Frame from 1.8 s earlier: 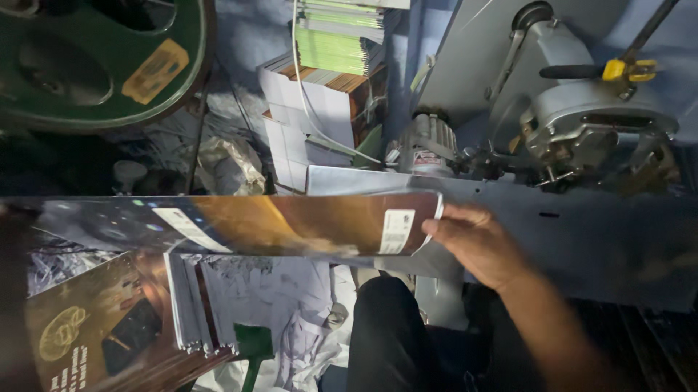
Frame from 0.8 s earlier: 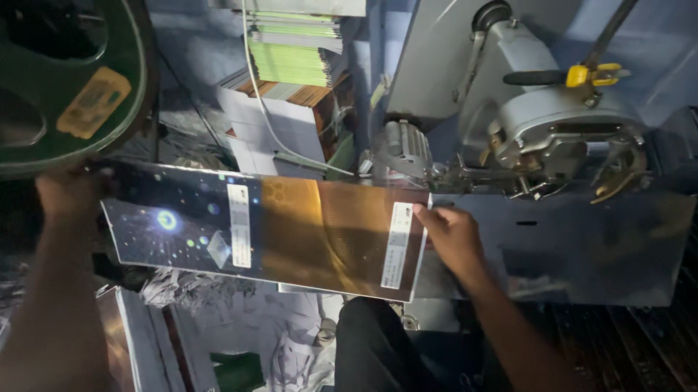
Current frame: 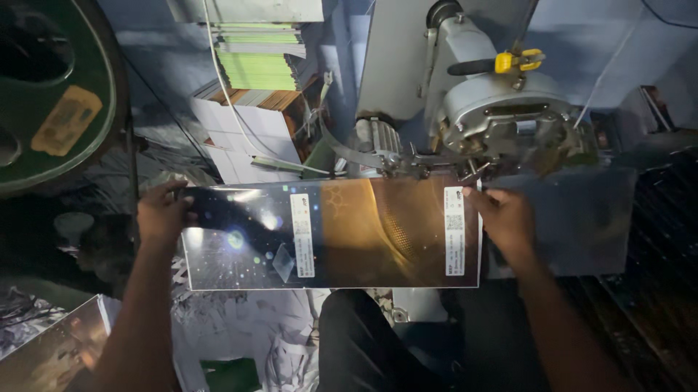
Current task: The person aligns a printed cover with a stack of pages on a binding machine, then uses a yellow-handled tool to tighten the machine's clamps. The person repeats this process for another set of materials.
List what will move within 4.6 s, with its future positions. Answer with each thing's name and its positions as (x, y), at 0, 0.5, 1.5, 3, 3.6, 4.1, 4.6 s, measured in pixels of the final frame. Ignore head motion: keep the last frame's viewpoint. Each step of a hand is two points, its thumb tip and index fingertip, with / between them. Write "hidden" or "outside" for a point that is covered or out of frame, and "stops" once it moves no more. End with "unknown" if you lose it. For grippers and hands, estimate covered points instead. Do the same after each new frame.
long blue and gold covered booklet: (325, 236) (347, 233) (355, 234) (425, 234) (454, 231) (466, 232) (496, 231)
left hand: (192, 201)/(186, 183) (213, 200)/(207, 182) (219, 202)/(212, 182) (285, 201)/(279, 181) (313, 200)/(307, 179) (321, 201)/(314, 193) (349, 214)/(351, 197)
right hand: (467, 194)/(475, 204) (489, 192)/(513, 177) (497, 197)/(504, 173) (500, 195)/(506, 172) (511, 198)/(519, 167) (506, 198)/(518, 167) (501, 198)/(508, 170)

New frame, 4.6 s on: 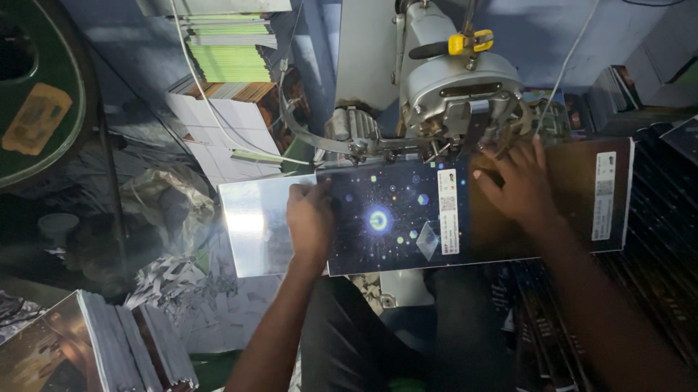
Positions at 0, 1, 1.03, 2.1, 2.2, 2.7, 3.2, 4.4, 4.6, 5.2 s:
long blue and gold covered booklet: (472, 209) (494, 205) (495, 206) (537, 199) (540, 199) (568, 198) (575, 195) outside outside outside
left hand: (326, 200)/(327, 183) (352, 186)/(352, 186) (354, 187)/(354, 185) (389, 193)/(400, 175) (388, 197)/(404, 175) (407, 209)/(423, 185) (403, 211)/(424, 183) (495, 225)/(504, 198) (509, 227)/(516, 203) (518, 221)/(528, 194)
right hand: (477, 177)/(484, 148) (460, 179)/(467, 151) (461, 178)/(466, 149) (456, 184)/(463, 154) (455, 183)/(464, 154) (483, 182)/(496, 152) (489, 186)/(498, 158) outside outside outside

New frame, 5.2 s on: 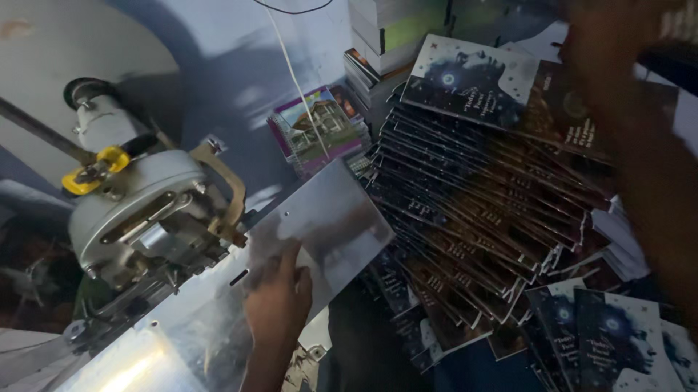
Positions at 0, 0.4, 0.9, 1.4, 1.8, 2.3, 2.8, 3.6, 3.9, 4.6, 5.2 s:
long blue and gold covered booklet: (660, 27) (527, 100) (498, 119) (498, 119) (498, 119) (498, 119) (498, 119) hidden hidden hidden hidden
left hand: (304, 272)/(296, 243) (313, 277)/(308, 244) (314, 277)/(307, 243) (243, 314)/(236, 319) (171, 362)/(162, 349) outside outside outside outside outside outside
right hand: (574, 28)/(587, 3) (507, 130)/(511, 126) (488, 148)/(481, 114) (341, 228)/(321, 210) (245, 316)/(218, 304) (148, 379)/(102, 379) outside/(31, 383) outside outside outside outside

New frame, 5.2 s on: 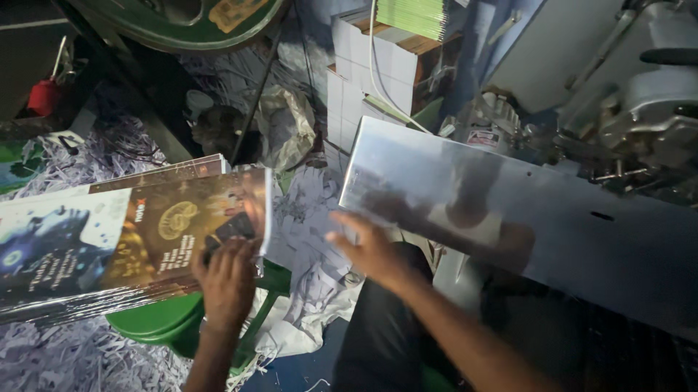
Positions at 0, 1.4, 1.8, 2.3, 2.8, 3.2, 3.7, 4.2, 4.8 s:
long blue and gold covered booklet: (118, 237) (175, 226) (172, 229) (208, 225) (288, 211) (298, 207) (303, 205) (309, 193) (301, 176)
left hand: (249, 259)/(249, 244) (273, 186)/(263, 176) (261, 183)/(251, 176) (288, 172)/(273, 156) (270, 170)/(255, 172) (233, 168)/(207, 180) (177, 203)/(168, 203) (119, 229)/(112, 196) (107, 142)/(108, 138)
right hand: (331, 238)/(334, 215) (319, 243)/(315, 226) (312, 247)/(310, 239) (355, 232)/(350, 222) (440, 231)/(432, 223) (451, 231)/(441, 225) (453, 231)/(443, 227) (496, 193)/(462, 199) (500, 210)/(488, 208)

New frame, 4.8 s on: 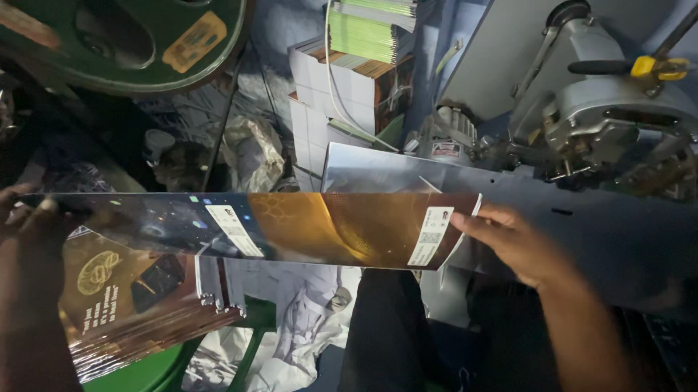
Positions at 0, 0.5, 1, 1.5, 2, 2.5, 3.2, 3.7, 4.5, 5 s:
long blue and gold covered booklet: (253, 226) (235, 199) (257, 160) (314, 188) (364, 204) (406, 212) (434, 215) (441, 218) (461, 226) (487, 229)
left hand: (50, 206)/(52, 202) (50, 154)/(53, 153) (80, 87)/(71, 71) (195, 121)/(192, 112) (254, 145)/(253, 145) (291, 153)/(286, 135) (313, 156)/(311, 139) (319, 158)/(317, 141) (334, 167)/(330, 149) (360, 168)/(356, 149)
right hand: (461, 220)/(451, 218) (448, 239)/(428, 225) (434, 198)/(420, 188) (454, 192)/(452, 197) (507, 207)/(517, 229) (552, 213)/(565, 229) (585, 223)/(608, 190) (592, 227)/(612, 191) (618, 232)/(640, 196) (648, 237)/(668, 203)

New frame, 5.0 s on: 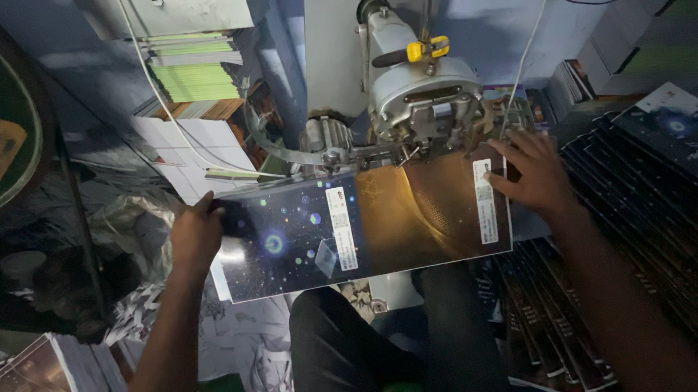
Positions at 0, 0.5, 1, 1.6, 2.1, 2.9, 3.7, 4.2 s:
long blue and gold covered booklet: (361, 223) (367, 221) (389, 220) (413, 216) (428, 216) (452, 211) (477, 208) (492, 205)
left hand: (221, 210)/(211, 192) (226, 208)/(215, 189) (245, 212)/(222, 197) (264, 222)/(265, 206) (279, 216)/(281, 208) (312, 224)/(308, 204) (336, 221)/(336, 198) (353, 221)/(350, 194)
right hand: (489, 178)/(494, 142) (496, 177)/(503, 139) (436, 179)/(445, 149) (460, 175)/(471, 149) (439, 175)/(445, 147) (444, 173)/(452, 150) (434, 180)/(439, 153) (449, 177)/(457, 153)

